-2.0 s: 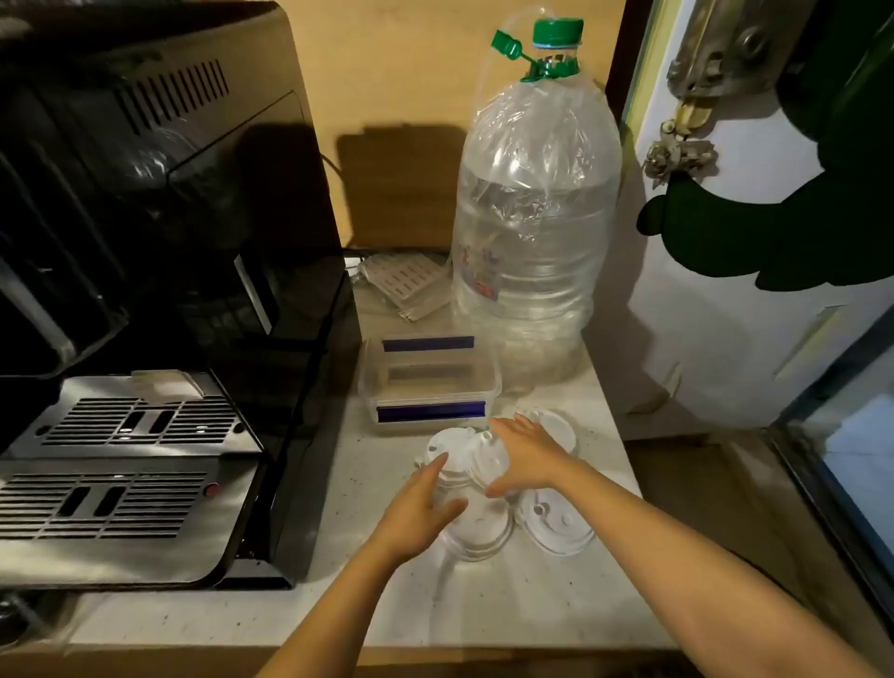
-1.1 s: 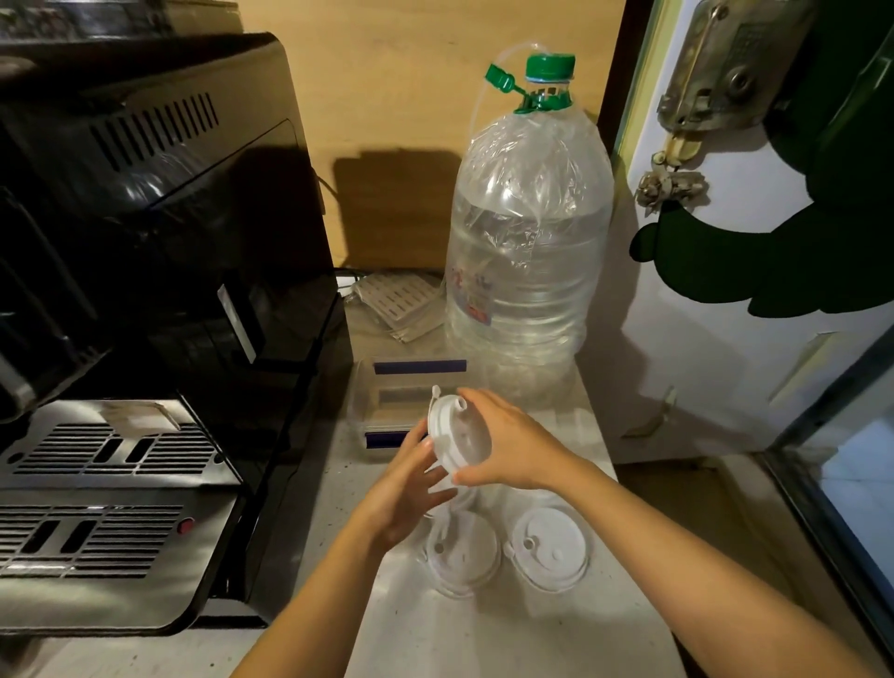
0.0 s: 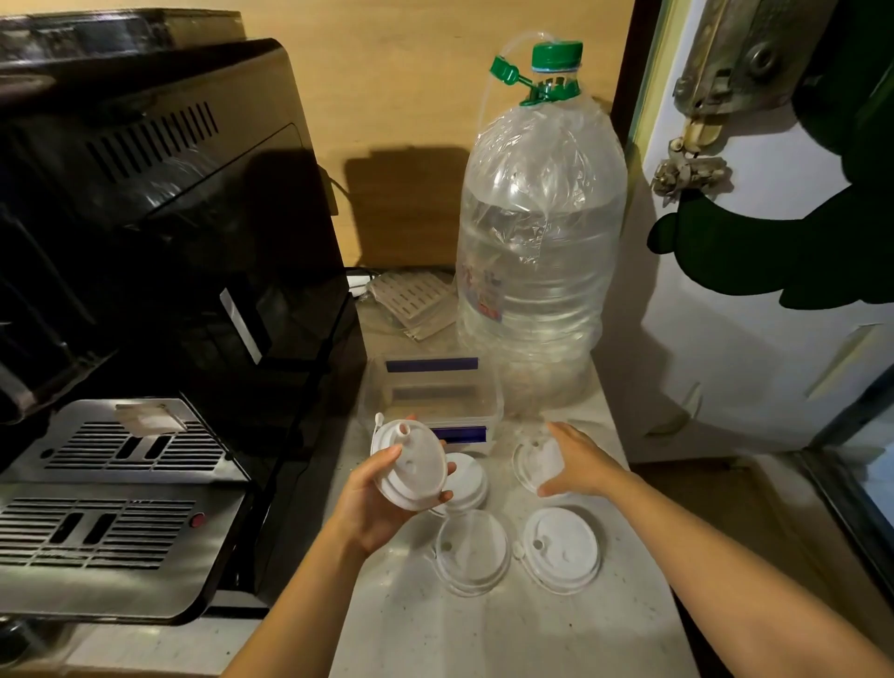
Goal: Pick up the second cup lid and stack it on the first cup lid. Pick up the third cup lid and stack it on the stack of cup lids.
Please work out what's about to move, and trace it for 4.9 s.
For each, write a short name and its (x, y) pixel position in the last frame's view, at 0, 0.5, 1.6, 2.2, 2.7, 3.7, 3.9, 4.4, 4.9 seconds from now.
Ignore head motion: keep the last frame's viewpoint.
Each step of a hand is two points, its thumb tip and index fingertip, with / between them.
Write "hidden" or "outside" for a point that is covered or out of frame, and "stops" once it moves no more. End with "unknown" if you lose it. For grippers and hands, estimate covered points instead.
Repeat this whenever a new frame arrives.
white plastic cup lid: (409, 463) (403, 458) (425, 424) hidden hidden hidden hidden hidden hidden
white plastic cup lid: (542, 461) (536, 462) (435, 429) (403, 435) (368, 473) (299, 494) (322, 485) (387, 448) hidden
white plastic cup lid: (460, 482) (460, 482) (460, 482) (460, 482) (460, 482) (438, 484) (446, 478) (486, 404) (453, 416)
left hand: (407, 457)/(431, 424) (405, 450)/(425, 421) (429, 415)/(474, 401) (430, 433)/(467, 411) (401, 463)/(424, 425) (350, 483)/(381, 441) (368, 472)/(391, 437) (423, 431)/(448, 402) (444, 424)/(481, 397)
right hand: (533, 492)/(551, 415) (529, 484)/(542, 427) (434, 445)/(454, 367) (416, 461)/(431, 376) (452, 475)/(469, 398) (424, 514)/(444, 461) (435, 503)/(456, 445) (466, 420)/(495, 388) (433, 419)/(463, 376)

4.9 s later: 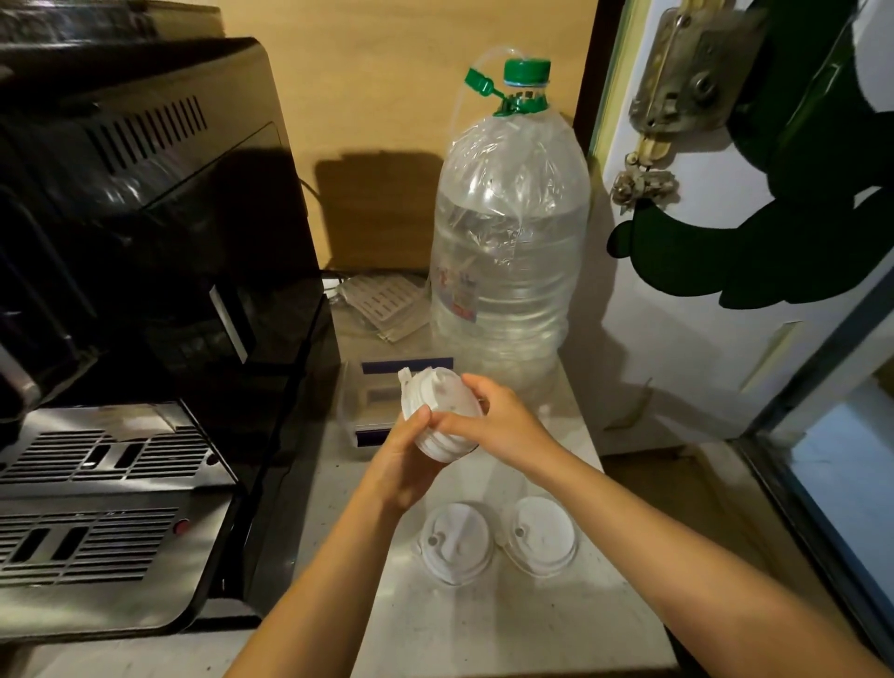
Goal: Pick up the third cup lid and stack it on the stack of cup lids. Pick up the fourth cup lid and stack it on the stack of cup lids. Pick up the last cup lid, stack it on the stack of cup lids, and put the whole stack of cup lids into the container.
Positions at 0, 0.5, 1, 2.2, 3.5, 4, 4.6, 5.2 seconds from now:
white plastic cup lid: (446, 408) (434, 416) (408, 459) (363, 546) hidden hidden hidden hidden
white plastic cup lid: (455, 541) (455, 541) (455, 541) (461, 546) (434, 445) (446, 440) (467, 476) (461, 486)
left hand: (441, 414)/(468, 391) (450, 437)/(470, 407) (414, 457)/(427, 427) (380, 535)/(381, 484) (435, 452)/(450, 414) (452, 453)/(457, 414) (470, 487)/(473, 449) (466, 493)/(461, 454)
right hand: (423, 413)/(448, 373) (409, 437)/(443, 386) (431, 486)/(453, 411) (463, 575)/(452, 490) (414, 466)/(434, 392) (429, 466)/(443, 392) (544, 554)/(519, 462) (553, 570)/(517, 497)

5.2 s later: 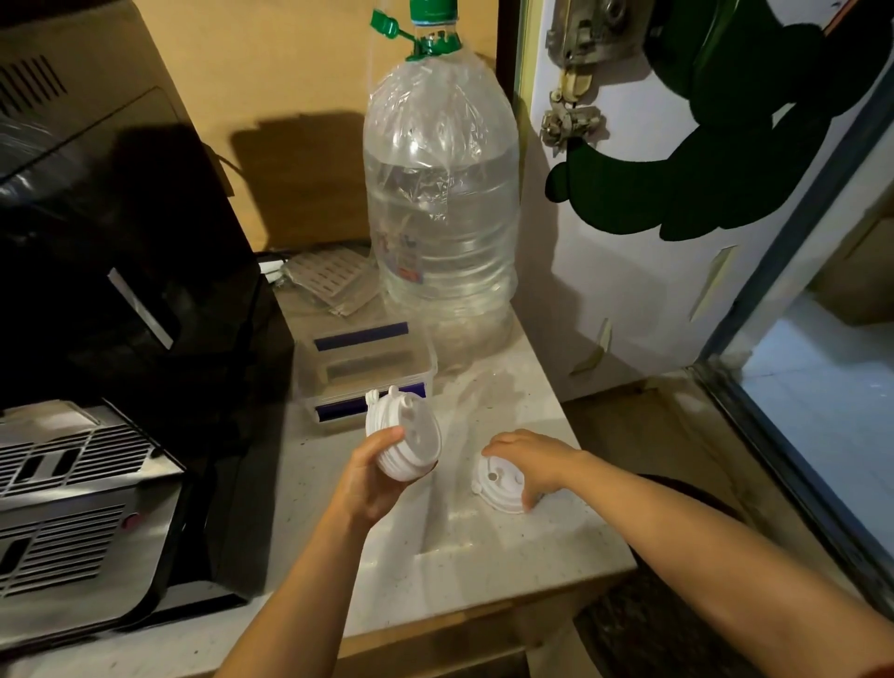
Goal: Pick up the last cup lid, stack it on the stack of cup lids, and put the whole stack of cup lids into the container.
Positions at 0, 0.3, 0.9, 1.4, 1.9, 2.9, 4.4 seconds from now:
white plastic cup lid: (408, 435) (405, 430) (399, 388) hidden hidden hidden hidden
white plastic cup lid: (504, 478) (505, 465) (441, 356) (395, 350) (385, 339) (354, 293) (365, 358)
left hand: (412, 440)/(414, 409) (409, 438)/(413, 406) (408, 384)/(418, 355) (396, 355)/(412, 329) (395, 343)/(402, 316) (358, 292)/(363, 276) (362, 375)/(361, 369)
right hand: (520, 504)/(482, 445) (516, 491)/(486, 429) (432, 388)/(438, 322) (393, 378)/(400, 318) (380, 371)/(389, 306) (346, 330)/(359, 269) (371, 383)/(376, 338)

